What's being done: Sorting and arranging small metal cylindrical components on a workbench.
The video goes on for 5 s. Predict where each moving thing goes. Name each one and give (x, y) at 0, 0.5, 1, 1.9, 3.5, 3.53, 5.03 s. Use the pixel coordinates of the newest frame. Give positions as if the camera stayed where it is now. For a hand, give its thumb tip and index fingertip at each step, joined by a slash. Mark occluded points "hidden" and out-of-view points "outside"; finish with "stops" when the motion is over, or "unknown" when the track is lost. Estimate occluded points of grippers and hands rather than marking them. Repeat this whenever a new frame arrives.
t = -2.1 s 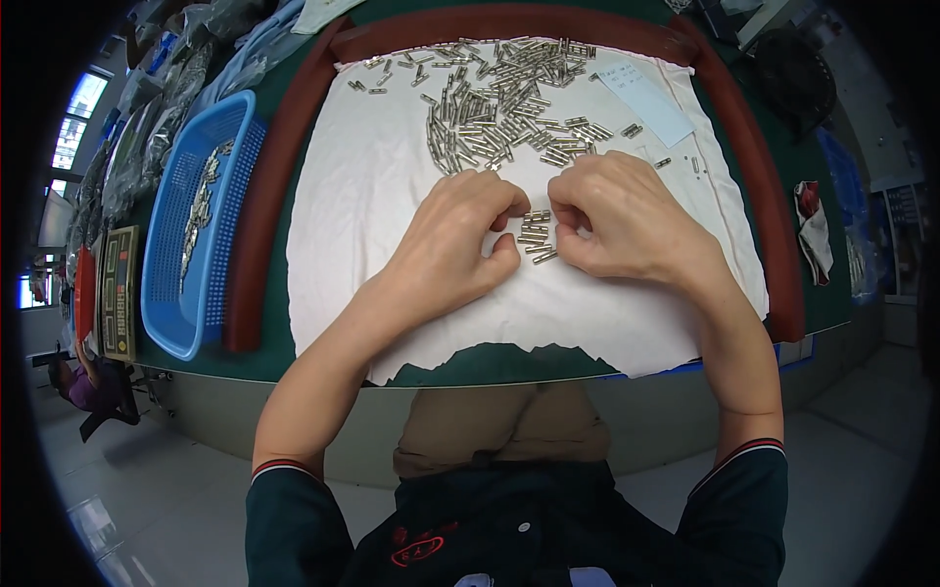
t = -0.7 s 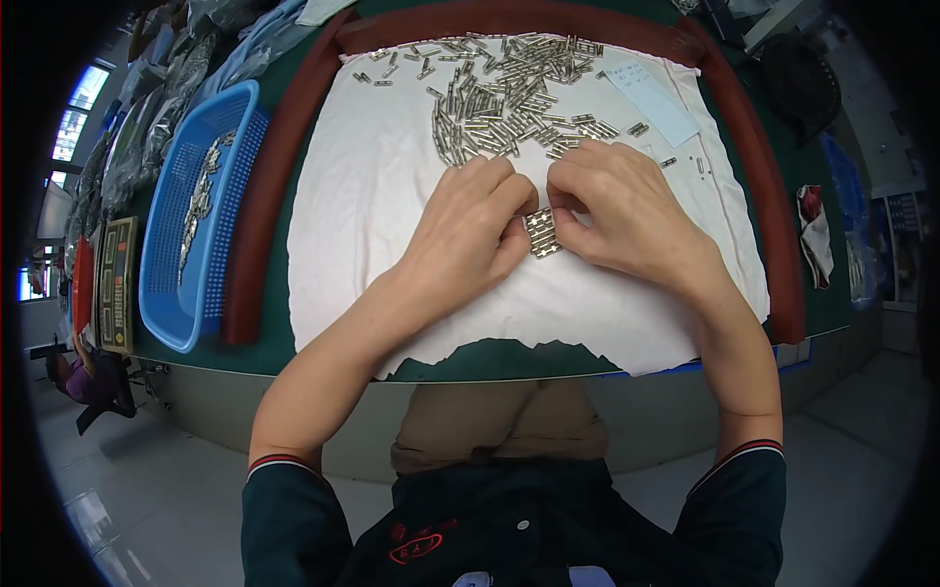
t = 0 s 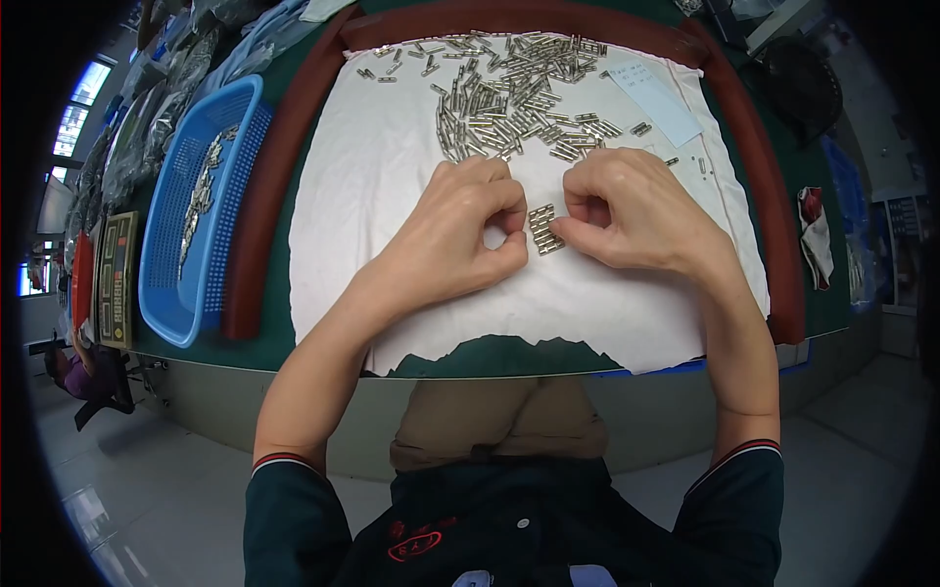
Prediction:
left hand: (506, 238)/(496, 229) (494, 223)/(484, 218) (495, 221)/(483, 217) (525, 249)/(533, 212) (508, 220)/(515, 214) (509, 220)/(515, 213) (487, 229)/(511, 209)
right hand: (567, 223)/(595, 214) (557, 237)/(598, 229) (552, 217)/(589, 212) (563, 131)/(587, 151) (571, 127)/(592, 148) (572, 127)/(593, 147) (600, 98)/(620, 121)

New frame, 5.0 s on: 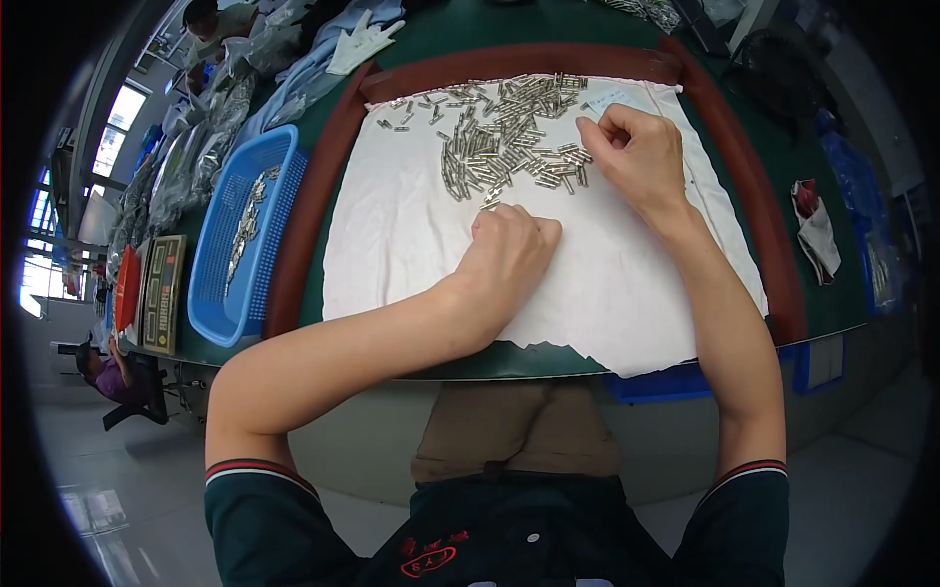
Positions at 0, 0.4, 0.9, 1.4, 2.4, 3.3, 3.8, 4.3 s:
left hand: (491, 254)/(509, 235) (491, 242)/(492, 234) (200, 243)/(193, 246) (408, 218)/(411, 200) (489, 231)/(506, 204) (503, 262)/(507, 217) (490, 257)/(483, 241) (490, 256)/(488, 250)
right hand: (576, 128)/(598, 146) (559, 158)/(581, 163) (553, 189)/(565, 173) (553, 196)/(563, 187) (551, 228)/(553, 221) (540, 204)/(541, 198) (544, 249)/(551, 238) (544, 256)/(553, 252)

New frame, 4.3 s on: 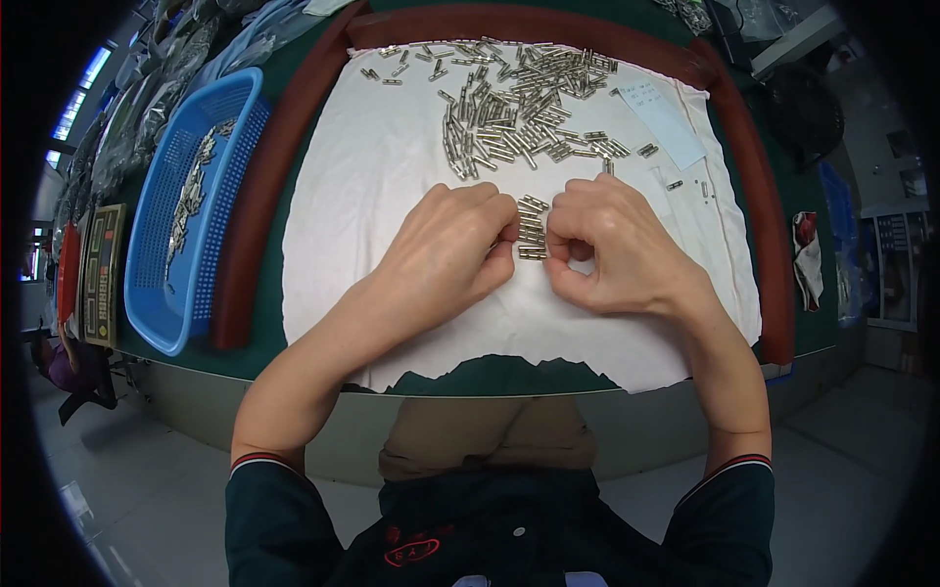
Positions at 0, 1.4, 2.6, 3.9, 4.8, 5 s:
bunch of small metal cylinders: (530, 227) (528, 233) (527, 248) (531, 228) (528, 238) (527, 235)
left hand: (495, 250)/(494, 244) (467, 252)/(500, 231) (492, 232)/(513, 210) (487, 217)/(527, 189) (503, 249)/(503, 215) (508, 243)/(503, 220)
right hand: (558, 257)/(572, 256) (565, 243)/(550, 243) (559, 232)/(544, 226) (571, 165)/(592, 181) (574, 142)/(586, 160) (567, 144)/(584, 159)

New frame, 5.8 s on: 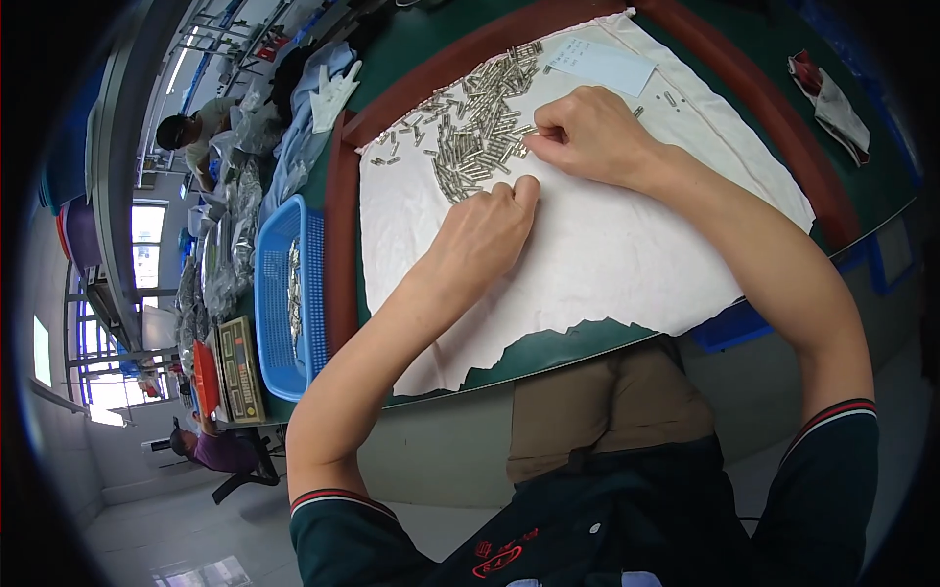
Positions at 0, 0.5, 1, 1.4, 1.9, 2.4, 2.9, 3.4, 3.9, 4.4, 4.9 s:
bunch of small metal cylinders: (532, 216) (530, 211) (458, 235) (510, 228) (484, 244) (458, 261) hidden hidden hidden hidden hidden
bunch of small metal cylinders: hidden hidden hidden hidden hidden hidden hidden hidden (468, 194) (508, 227) (513, 224)
left hand: (508, 217)/(505, 204) (509, 218)/(501, 204) (438, 210)/(448, 217) (507, 238)/(489, 240) (490, 240)/(481, 233) (429, 232)/(454, 243) (248, 285)/(264, 286) (368, 227)/(367, 217) (452, 201)/(454, 190) (478, 238)/(485, 212) (488, 240)/(494, 211)
right hand: (529, 141)/(558, 144) (533, 142)/(560, 149) (544, 228)/(553, 213) (549, 229)/(552, 229) (523, 209)/(522, 209) (499, 223)/(502, 217) (501, 143)/(501, 143) (473, 200)/(489, 183) (479, 200)/(481, 184) (535, 221)/(526, 208) (540, 213)/(543, 206)

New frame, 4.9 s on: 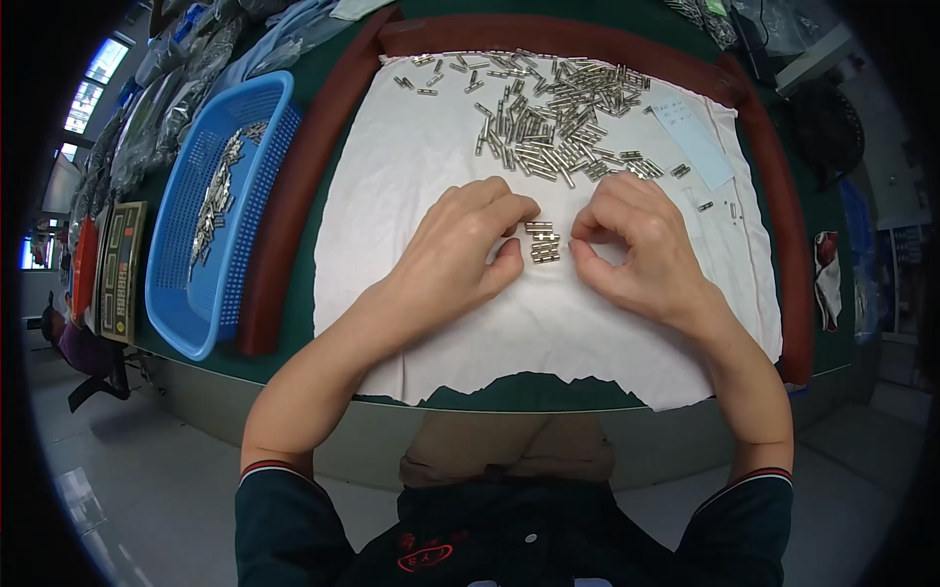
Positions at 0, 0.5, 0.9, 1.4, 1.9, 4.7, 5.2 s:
bunch of small metal cylinders: (543, 242) (546, 268) stops
left hand: (505, 246)/(529, 218) (509, 263)/(539, 248) (491, 225)/(517, 212) (501, 209)/(510, 198) (512, 241)/(528, 228) (507, 294)/(529, 244) (509, 295)/(528, 257)
right hand: (578, 246)/(589, 244) (561, 188)/(578, 187) (549, 181)/(559, 179) (568, 232)/(559, 228) (574, 234)/(578, 231) (585, 206)/(586, 205) (585, 206)/(585, 206)

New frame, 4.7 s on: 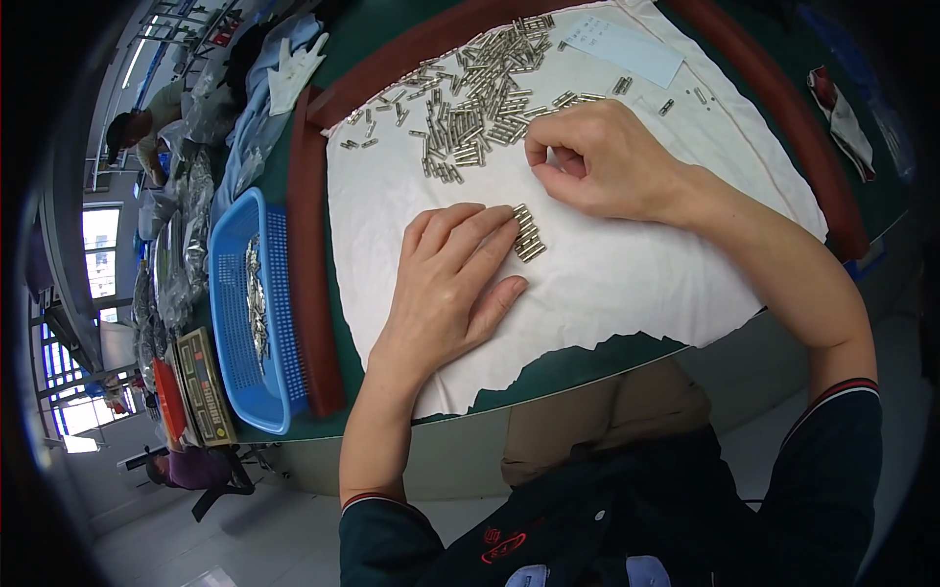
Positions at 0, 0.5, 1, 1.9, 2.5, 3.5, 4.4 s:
left hand: (510, 282)/(506, 229) (510, 283)/(509, 242) (506, 311)/(518, 276) (465, 245)/(478, 221) (431, 226)/(437, 211) (522, 242)/(505, 220) (534, 214)/(523, 207)
right hand: (543, 169)/(544, 166) (543, 168)/(543, 168) (545, 169)/(543, 166) (548, 170)/(543, 162) (558, 218)/(530, 221) (545, 132)/(527, 133) (556, 137)/(541, 136)

